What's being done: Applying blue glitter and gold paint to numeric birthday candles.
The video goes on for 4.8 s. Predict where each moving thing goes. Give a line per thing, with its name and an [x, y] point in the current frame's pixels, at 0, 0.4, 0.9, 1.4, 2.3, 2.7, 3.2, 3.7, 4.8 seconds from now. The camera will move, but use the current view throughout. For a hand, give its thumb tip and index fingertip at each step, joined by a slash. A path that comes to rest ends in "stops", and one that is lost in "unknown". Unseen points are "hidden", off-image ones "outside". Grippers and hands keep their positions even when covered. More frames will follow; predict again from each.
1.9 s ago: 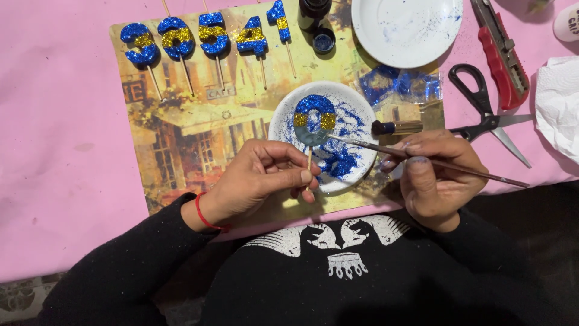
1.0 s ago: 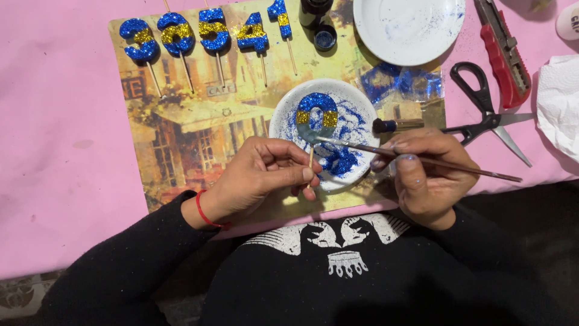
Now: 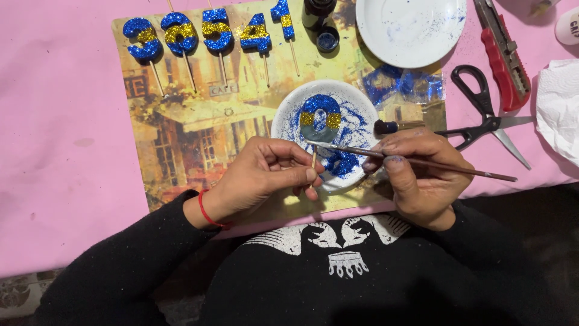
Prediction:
blue and gold number 0 candle: [320, 120] [317, 120] [317, 120] [312, 115] [306, 108] [306, 106] [291, 97] [297, 101] [306, 112]
thin brown-handled paintbrush: [412, 160] [434, 158] [441, 155] [533, 101] [469, 17] [450, 30] [409, 50] stops
left hand: [316, 177]/[319, 174] [314, 178]/[319, 172] [314, 178]/[319, 172] [310, 172]/[317, 166] [306, 164]/[310, 158] [306, 162]/[309, 155] [296, 151]/[297, 149] [299, 155]/[301, 155] [304, 162]/[306, 159]
right hand: [392, 154]/[391, 149] [414, 151]/[413, 145] [423, 148]/[423, 143] [493, 112]/[510, 90] [502, 21]/[476, 9] [484, 33]/[459, 19] [362, 154]/[327, 135] [355, 178]/[342, 155] [323, 169]/[317, 165]

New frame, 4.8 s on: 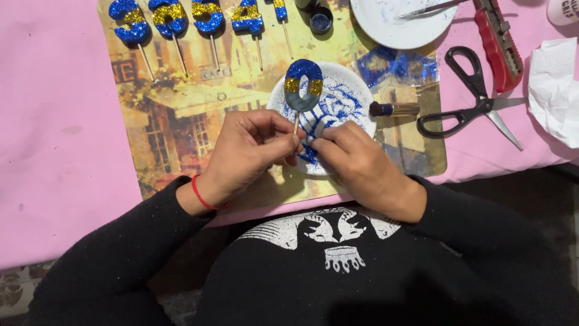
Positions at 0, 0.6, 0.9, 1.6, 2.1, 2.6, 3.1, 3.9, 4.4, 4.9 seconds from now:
blue and gold number 0 candle: [303, 86] [318, 104] [317, 105] [314, 100] [314, 101] [315, 102] stops
left hand: [300, 139]/[303, 137] [310, 159]/[308, 159] [310, 157]/[308, 160] [309, 153]/[304, 153] [310, 153]/[310, 151] [311, 156]/[310, 155] stops
right hand: [319, 148]/[313, 144] [336, 122]/[331, 129] [323, 119]/[325, 121] [319, 168]/[305, 147] [347, 136]/[331, 134] [334, 115]/[344, 123] [345, 121]/[350, 120] [320, 149]/[320, 143] [339, 115]/[353, 128] [357, 129]/[350, 125]

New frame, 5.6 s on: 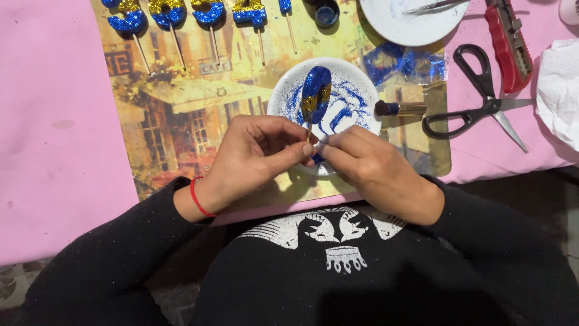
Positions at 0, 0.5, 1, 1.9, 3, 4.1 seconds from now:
blue and gold number 0 candle: [316, 96] [319, 104] [321, 103] [321, 110] [324, 109] [335, 111]
left hand: [312, 149]/[312, 145] [315, 156]/[315, 153] [316, 156]/[315, 154] [313, 150]/[315, 147] [316, 158]/[317, 158] [313, 155]/[322, 155]
right hand: [328, 156]/[322, 148] [359, 115]/[347, 117] [347, 114]/[363, 124] [332, 158]/[326, 147] [336, 136]/[354, 134] [325, 154]/[322, 143]

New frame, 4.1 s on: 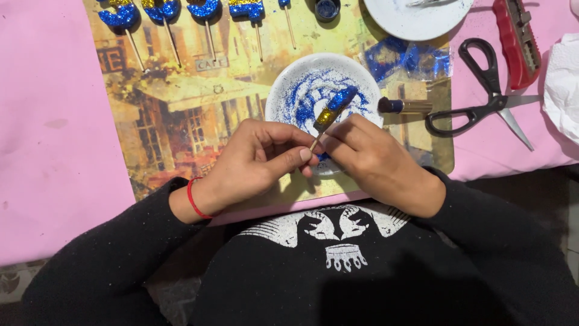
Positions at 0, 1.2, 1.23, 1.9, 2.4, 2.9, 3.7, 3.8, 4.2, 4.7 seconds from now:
blue and gold number 0 candle: [335, 109] [337, 138] [337, 138] [329, 106] [331, 104] [326, 100] [327, 102] [327, 101] [332, 111] [338, 136]
left hand: [313, 154]/[321, 154] [305, 160]/[313, 164] [305, 161]/[312, 165] [301, 151]/[310, 151] [301, 148]/[309, 151] [298, 145]/[307, 148] [300, 147]/[307, 151] [299, 146]/[305, 152] [300, 152]/[310, 152] [300, 161]/[311, 161]
right hand: [325, 152]/[322, 141] [345, 113]/[313, 119] [347, 112]/[312, 119] [360, 162]/[350, 144] [333, 154]/[347, 142] [317, 154]/[310, 136] [328, 145]/[315, 119] [327, 147]/[313, 125] [357, 135]/[348, 130] [350, 117]/[329, 121]

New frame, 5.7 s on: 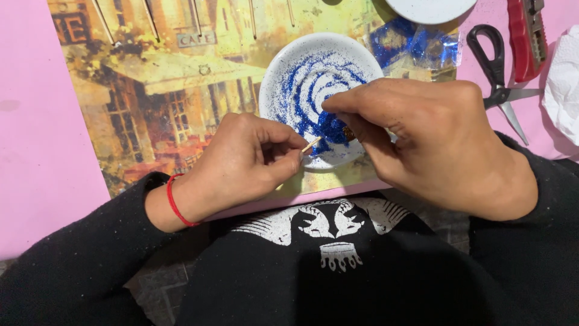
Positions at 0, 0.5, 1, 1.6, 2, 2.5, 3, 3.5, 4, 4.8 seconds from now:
blue and gold number 0 candle: [337, 126] [340, 103] [340, 106] [333, 98] [331, 96] [329, 97] [332, 109] [332, 110] [323, 111] [321, 112]
left hand: [296, 155]/[307, 157] [300, 147]/[310, 146] [309, 143]/[318, 135] [308, 142]/[313, 135] [308, 144]/[314, 138] [307, 140]/[312, 133] [294, 129]/[301, 118] [307, 139]/[314, 126] [311, 145]/[312, 140] [308, 144]/[316, 130]
right hand: [347, 114]/[331, 106] [384, 128]/[380, 120] [328, 152]/[317, 128] [358, 148]/[356, 143] [340, 115]/[373, 141] [352, 135]/[355, 119] [320, 150]/[310, 127] [383, 115]/[374, 110] [349, 125]/[385, 127] [356, 139]/[346, 134]

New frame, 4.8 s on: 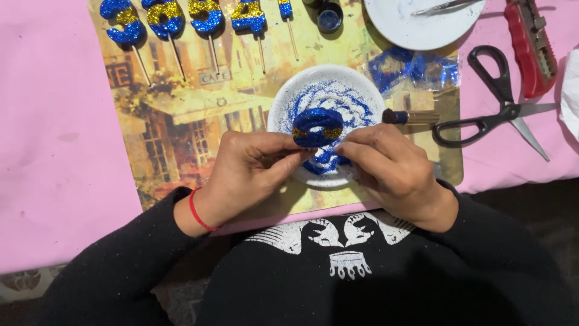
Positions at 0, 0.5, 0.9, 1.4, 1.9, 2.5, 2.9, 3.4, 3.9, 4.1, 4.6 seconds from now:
blue and gold number 0 candle: [318, 128] [318, 120] stops
left hand: [308, 156]/[313, 144] [311, 160]/[311, 159] [308, 156]/[310, 151] [312, 158]/[313, 154] [309, 157]/[312, 152] [317, 175]/[321, 169] [315, 182]/[322, 171] [316, 180]/[319, 174] [316, 178]/[318, 172] [315, 178]/[318, 172] [314, 174]/[317, 167]
right hand: [349, 150]/[341, 146] [332, 160]/[327, 149] [348, 151]/[341, 148] [351, 141]/[366, 146] [345, 150]/[357, 148] [348, 181]/[353, 169] [350, 186]/[351, 166] [341, 204]/[334, 159] [335, 212]/[321, 151] [337, 218]/[323, 150] [353, 217]/[336, 163]

